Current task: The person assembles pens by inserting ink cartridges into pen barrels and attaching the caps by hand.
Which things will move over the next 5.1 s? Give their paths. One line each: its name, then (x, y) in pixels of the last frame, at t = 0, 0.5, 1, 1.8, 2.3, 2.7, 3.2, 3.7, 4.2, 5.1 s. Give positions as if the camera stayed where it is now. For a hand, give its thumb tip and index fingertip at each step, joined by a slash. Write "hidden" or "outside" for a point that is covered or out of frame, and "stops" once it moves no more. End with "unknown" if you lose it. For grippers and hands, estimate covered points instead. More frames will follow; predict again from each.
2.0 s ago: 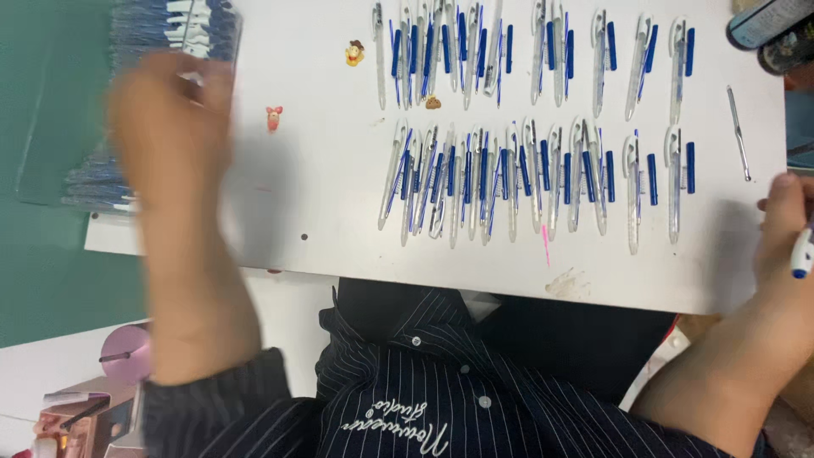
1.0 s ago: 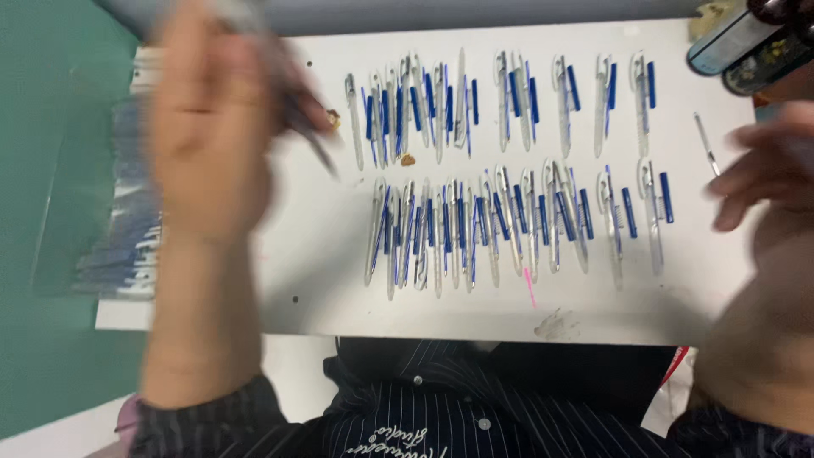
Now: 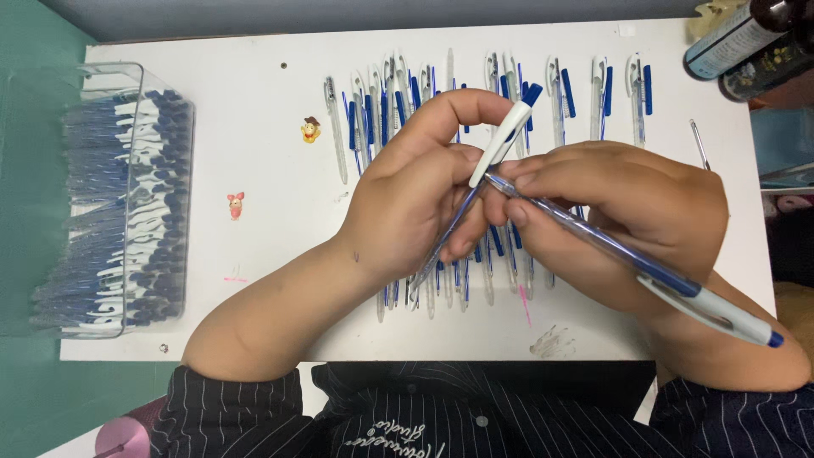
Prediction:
assembled blue and white click pen: (636, 258) (629, 258) (638, 202) (614, 267) (583, 260) (646, 241) (640, 250) (368, 269) (367, 264) (384, 268)
clear pen barrel with white clip: (467, 200) (472, 191) (516, 175) (450, 210) (476, 180) (408, 214) (346, 245) (299, 268) (301, 292) (282, 300)
blue pen plunger cap: (530, 95) (531, 87) (561, 124) (501, 106) (502, 106) (501, 82) (481, 215) (340, 275) (327, 283) (327, 283)
thin blue ink cartridge: (452, 226) (461, 210) hidden hidden hidden hidden hidden (237, 367) (195, 426) (203, 407)
left hand: (468, 169)/(511, 117) (470, 142)/(504, 111) (511, 165)/(544, 152) (479, 123)/(504, 153) (481, 129)/(509, 139) (478, 115)/(495, 124) (375, 247)/(401, 238) (295, 232)/(304, 202) (310, 248)/(312, 217) (313, 270)/(322, 236)
right hand: (516, 206)/(522, 188) (509, 189)/(512, 172) (552, 131)/(533, 114) (516, 215)/(536, 177) (505, 196)/(511, 205) (572, 174)/(540, 145) (519, 177)/(517, 181) (337, 252)/(341, 249) (319, 247)/(296, 226) (350, 253)/(333, 249)

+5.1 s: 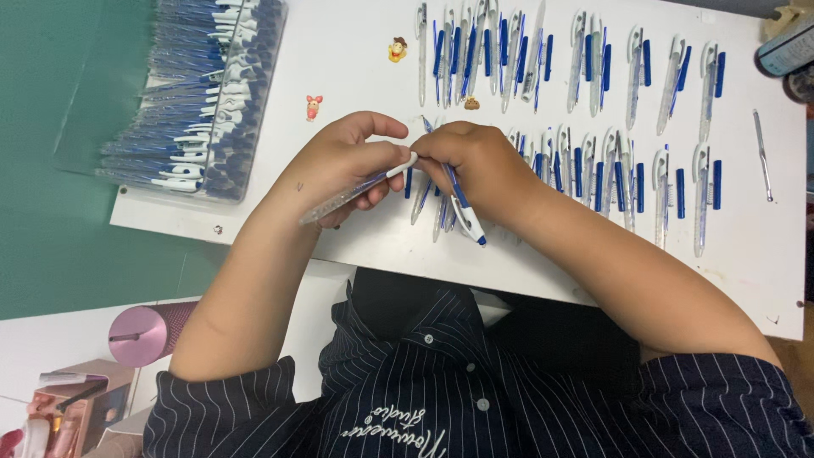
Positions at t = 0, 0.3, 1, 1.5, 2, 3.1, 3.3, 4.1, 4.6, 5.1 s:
assembled blue and white click pen: (454, 184) (473, 161) (479, 149) (455, 164) (481, 160) (483, 164) (494, 142) (455, 160) (436, 170) (463, 158)
clear pen barrel with white clip: (360, 188) (359, 219) (317, 228) (370, 171) hidden (362, 177) (352, 126) (303, 145) (383, 174) (395, 167)
thin blue ink cartridge: (357, 191) (400, 167) (415, 146) (408, 174) stops
left hand: (403, 158)/(407, 138) (391, 178)/(412, 162) (363, 157)/(376, 159) (382, 174)/(351, 183) (405, 139)/(397, 184) (363, 112)/(399, 122) (385, 149)/(384, 91) (342, 136)/(348, 120) (368, 183)/(399, 155) (396, 176)/(405, 158)
right hand: (424, 164)/(409, 157) (468, 139)/(432, 121) (479, 125)/(441, 104) (480, 141)/(425, 100) (460, 128)/(442, 105) (415, 152)/(410, 148) (425, 124)/(424, 127) (410, 135)/(398, 126) (449, 153)/(404, 153) (462, 140)/(416, 121)

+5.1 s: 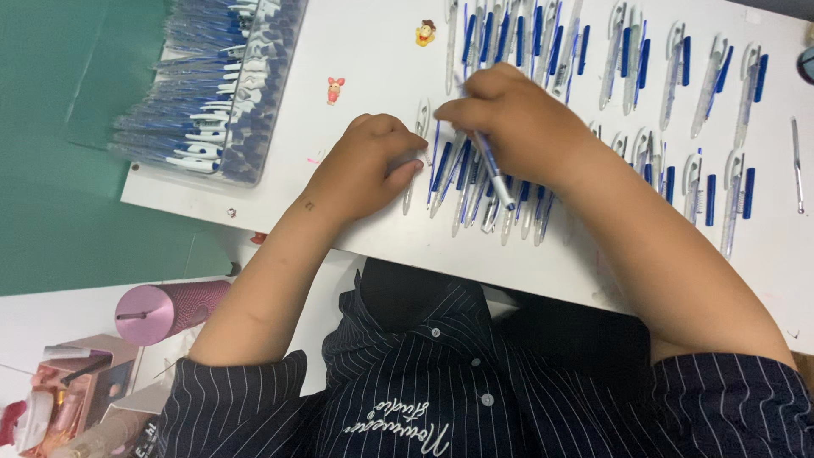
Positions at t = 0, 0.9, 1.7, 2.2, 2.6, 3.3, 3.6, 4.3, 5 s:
assembled blue and white click pen: (487, 153) hidden outside outside outside outside outside outside outside
clear pen barrel with white clip: hidden hidden hidden outside outside outside (702, 8) (680, 21) (702, 3)
thin blue ink cartridge: hidden hidden hidden (609, 15) outside outside (673, 42) (661, 48) (684, 50)
left hand: (417, 168)/(428, 150) (171, 34)/outside (202, 103)/(182, 90) (581, 30)/outside (599, 3)/outside outside outside outside outside
right hand: (487, 134)/(442, 112) outside outside outside outside outside outside (726, 45)/(737, 0) (728, 38)/(745, 2)

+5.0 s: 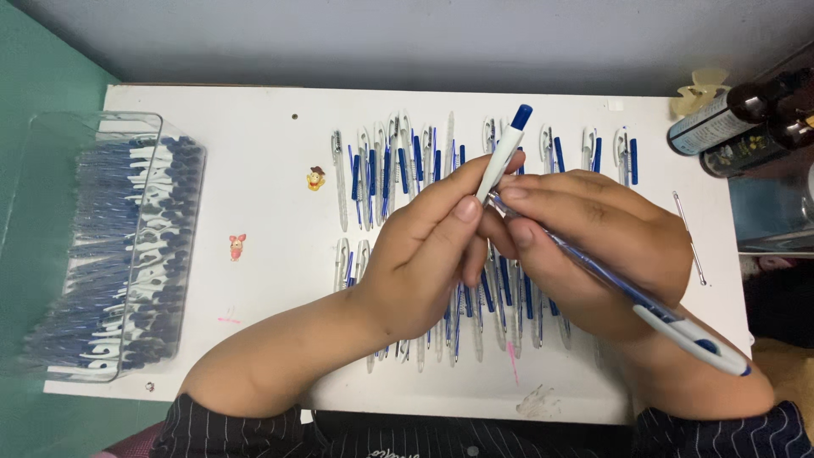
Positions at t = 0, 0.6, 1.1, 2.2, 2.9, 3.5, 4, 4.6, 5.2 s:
assembled blue and white click pen: (619, 282) (654, 230) (649, 218) (575, 291) (573, 286) (570, 286) (643, 230) (679, 230) (580, 298)
clear pen barrel with white clip: (482, 197) (508, 223) (480, 238) (439, 250) (453, 220) (456, 223) (445, 220) (413, 244) (292, 311)
blue pen plunger cap: (520, 118) (569, 151) (545, 166) (484, 145) (480, 151) (485, 153) (472, 130) (465, 218) (319, 283)
thin blue ink cartridge: (483, 233) (503, 230) (467, 254) (428, 274) hidden hidden hidden hidden hidden
left hand: (471, 204)/(511, 156) (492, 220)/(527, 210) (481, 196)/(522, 199) (464, 165)/(494, 178) (461, 166)/(487, 184) (465, 167)/(492, 188) (458, 157)/(490, 172) (452, 231)/(460, 229) (311, 304)/(305, 316)
right hand: (513, 226)/(511, 201) (578, 149)/(539, 143) (564, 151)/(535, 160) (486, 235)/(502, 221) (481, 227)/(491, 223) (478, 229)/(487, 231) (571, 172)/(538, 151) (571, 164)/(576, 138) unknown

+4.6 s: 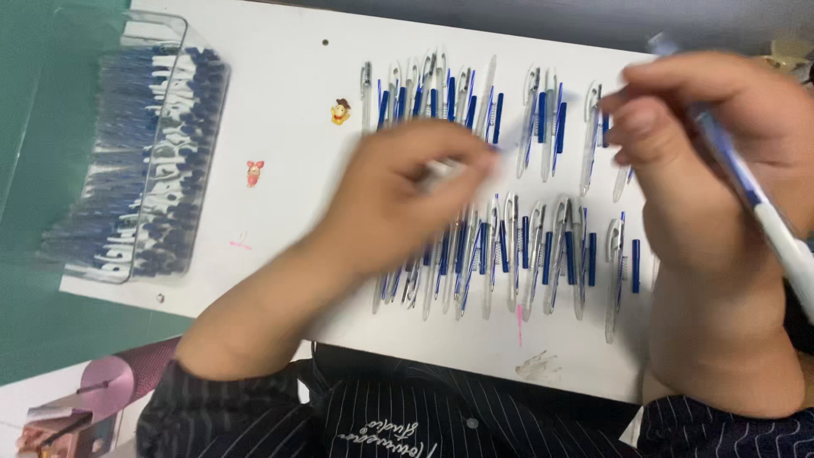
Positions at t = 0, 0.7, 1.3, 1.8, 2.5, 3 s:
assembled blue and white click pen: (744, 184) (613, 250) (521, 295) (587, 268) (658, 217) (541, 279)
clear pen barrel with white clip: (439, 174) (304, 243) (309, 262) (428, 202) (486, 195) (462, 226)
blue pen plunger cap: (499, 151) (333, 219) hidden hidden hidden hidden
thin blue ink cartridge: hidden hidden (318, 284) (428, 202) (416, 206) (401, 218)
left hand: (482, 164)/(491, 164) (323, 238)/(316, 249) (257, 160)/(314, 170) (354, 170)/(388, 176) (396, 222)/(393, 208) (392, 223)/(390, 214)

